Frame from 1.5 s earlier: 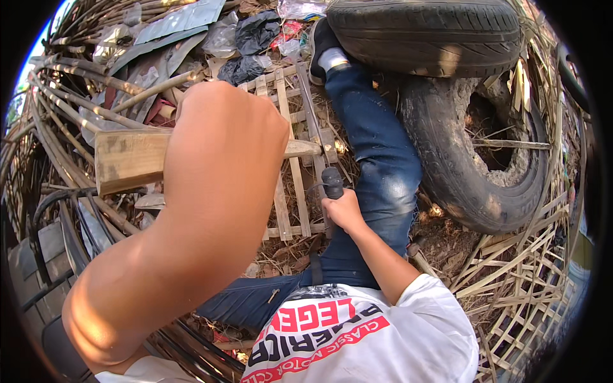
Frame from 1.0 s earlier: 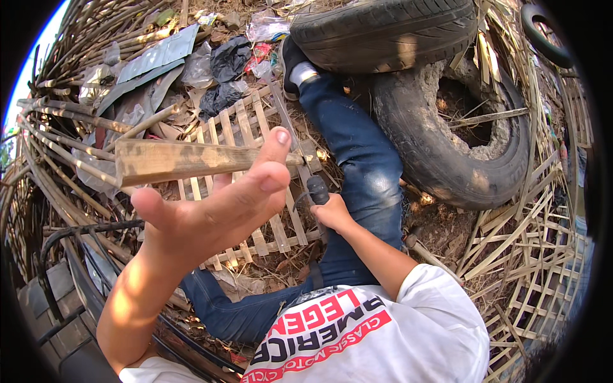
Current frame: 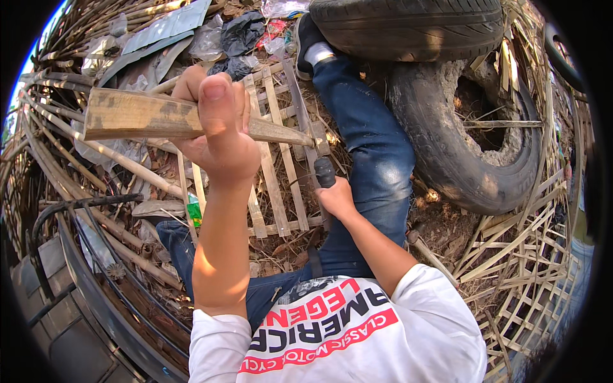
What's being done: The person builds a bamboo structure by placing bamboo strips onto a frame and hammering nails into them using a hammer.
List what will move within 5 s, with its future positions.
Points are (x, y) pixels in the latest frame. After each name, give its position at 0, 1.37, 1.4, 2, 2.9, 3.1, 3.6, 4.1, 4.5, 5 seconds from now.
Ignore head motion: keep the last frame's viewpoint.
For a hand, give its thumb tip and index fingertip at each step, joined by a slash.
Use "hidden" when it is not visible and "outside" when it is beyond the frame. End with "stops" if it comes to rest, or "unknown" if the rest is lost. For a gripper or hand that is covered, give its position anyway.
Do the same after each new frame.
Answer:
loose flat bamboo strip: (235, 124) (254, 143) (251, 142) (203, 154) (193, 145) (191, 141) (191, 146) (199, 140) (200, 143) (189, 151)
machete with black handle: (317, 148) (307, 143) (315, 152) (304, 132) (297, 149) (298, 148) (288, 148) (298, 144) (299, 147) (284, 146)
left hand: (218, 73)/(207, 115) (177, 90)/(198, 133) (175, 93)/(196, 135) (127, 135)/(165, 155) (115, 122)/(153, 143) (115, 117)/(148, 137) (107, 123)/(139, 143) (115, 117)/(149, 135) (106, 139)/(138, 148) (86, 148)/(120, 158)
right hand: (319, 191)/(324, 189) (320, 197)/(324, 195) (322, 198)/(326, 197) (308, 190)/(312, 182) (310, 194)/(314, 189) (314, 194)/(318, 189) (306, 196)/(309, 192) (317, 190)/(321, 186) (315, 193)/(320, 188) (308, 199)/(310, 192)

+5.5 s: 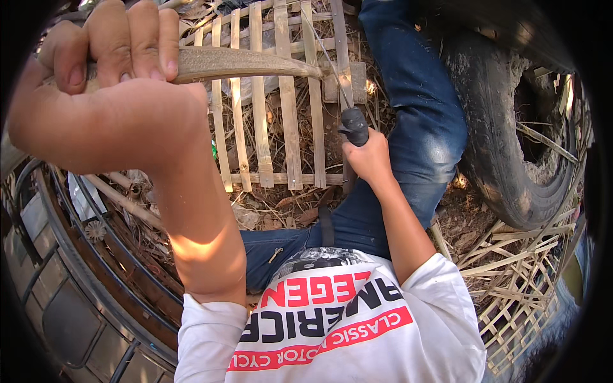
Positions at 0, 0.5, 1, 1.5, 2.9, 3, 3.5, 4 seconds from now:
loose flat bamboo strip: (192, 63) (173, 87) (172, 123) (158, 156) (156, 109) (157, 107) (164, 104) (165, 108)
machete with black handle: (339, 84) (325, 83) (302, 91) (310, 76) (323, 75) (316, 73) (322, 79) (325, 76)
right hand: (348, 144)/(353, 139) (339, 147)/(342, 141) (330, 158)/(332, 146) (333, 162)/(337, 154) (328, 125)/(339, 133) (321, 131)/(331, 133) (323, 126)/(333, 126) (327, 125)/(338, 132)

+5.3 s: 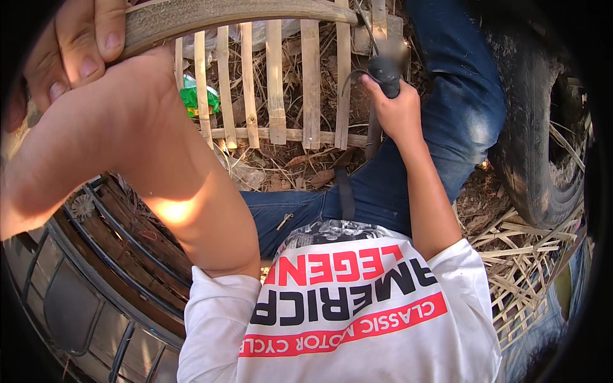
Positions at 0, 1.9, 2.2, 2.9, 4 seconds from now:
loose flat bamboo strip: (168, 17) (163, 20) (181, 28) (206, 10) (196, 9)
machete with black handle: (369, 32) (363, 33) (355, 29) (369, 33) (373, 32)

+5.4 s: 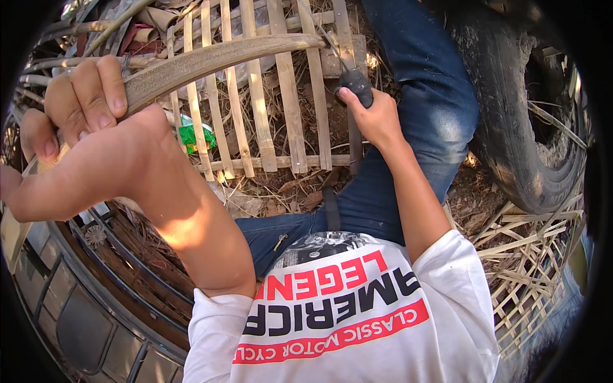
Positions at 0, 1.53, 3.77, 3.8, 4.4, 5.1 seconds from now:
loose flat bamboo strip: (172, 73) (166, 68) (166, 63) (182, 61) (69, 228) (129, 134)
machete with black handle: (338, 55) (366, 92) (362, 92) (369, 93) (559, 173) (541, 154)
right hand: (344, 93)/(357, 105) (380, 163)/(384, 169) (390, 156)/(393, 174) (393, 157)/(395, 176) (520, 231)/(517, 224) (529, 215)/(540, 215)

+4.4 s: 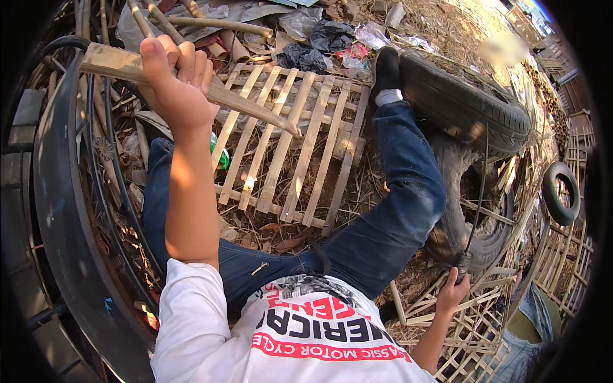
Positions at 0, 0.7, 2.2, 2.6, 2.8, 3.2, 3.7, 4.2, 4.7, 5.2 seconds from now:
loose flat bamboo strip: (213, 93) (209, 105) (302, 111) (373, 94) (395, 83) (429, 107) (382, 117) (295, 143) (290, 140) (288, 136)
machete with black handle: (477, 213) (470, 228) (457, 209) stops
bamboo lattice frame: (287, 142) (287, 142) (287, 142) (281, 144) (279, 146) (286, 135) (285, 125) (282, 131) (286, 146) (287, 145)
left hand: (143, 38)/(173, 69) (139, 62)/(169, 74) (258, 113)/(256, 111) (317, 165)/(300, 157) (320, 160)/(304, 160) (321, 153)/(303, 154) (319, 157)/(301, 153) (324, 160)/(300, 152) (330, 169)/(308, 163) (328, 168)/(307, 161)
right hand: (455, 267)/(453, 268) (462, 277)/(472, 277) (389, 166)/(383, 170) (440, 171)/(433, 173) (470, 178)/(465, 176) (479, 187)/(476, 184) (461, 171)/(458, 173) (382, 158)/(378, 164) (371, 155)/(364, 159) (367, 141)/(356, 151)

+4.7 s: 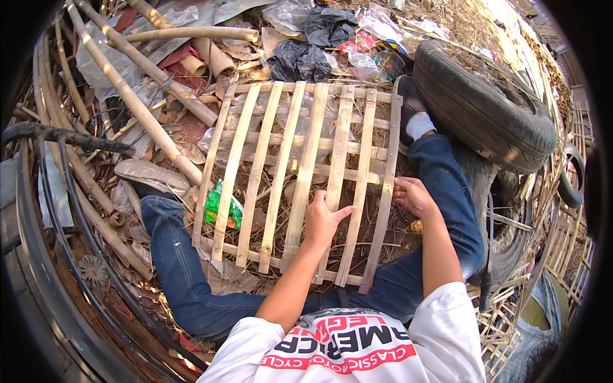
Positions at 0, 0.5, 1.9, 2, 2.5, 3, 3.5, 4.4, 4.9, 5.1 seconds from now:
loose flat bamboo strip: (302, 167) (300, 163) (301, 168) (299, 167) (300, 169) (295, 171) (283, 158) (294, 167) stops
bamboo lattice frame: (299, 176) (301, 172) (301, 172) (298, 172) (300, 173) (295, 172) (285, 156) (293, 163) stops
left hand: (355, 207)/(329, 199) (352, 203)/(327, 195) (212, 156)/(221, 145) (213, 157)/(220, 146) (214, 156)/(221, 142) (208, 160)/(216, 150) (197, 154)/(202, 137) (208, 163)/(211, 148) stops
right hand: (396, 179)/(389, 183) (393, 164)/(379, 173) (383, 175)/(382, 180) (383, 175)/(381, 180) (383, 174)/(381, 183) (385, 176)/(383, 184) (376, 164)/(374, 173) (376, 176)/(381, 177) stops

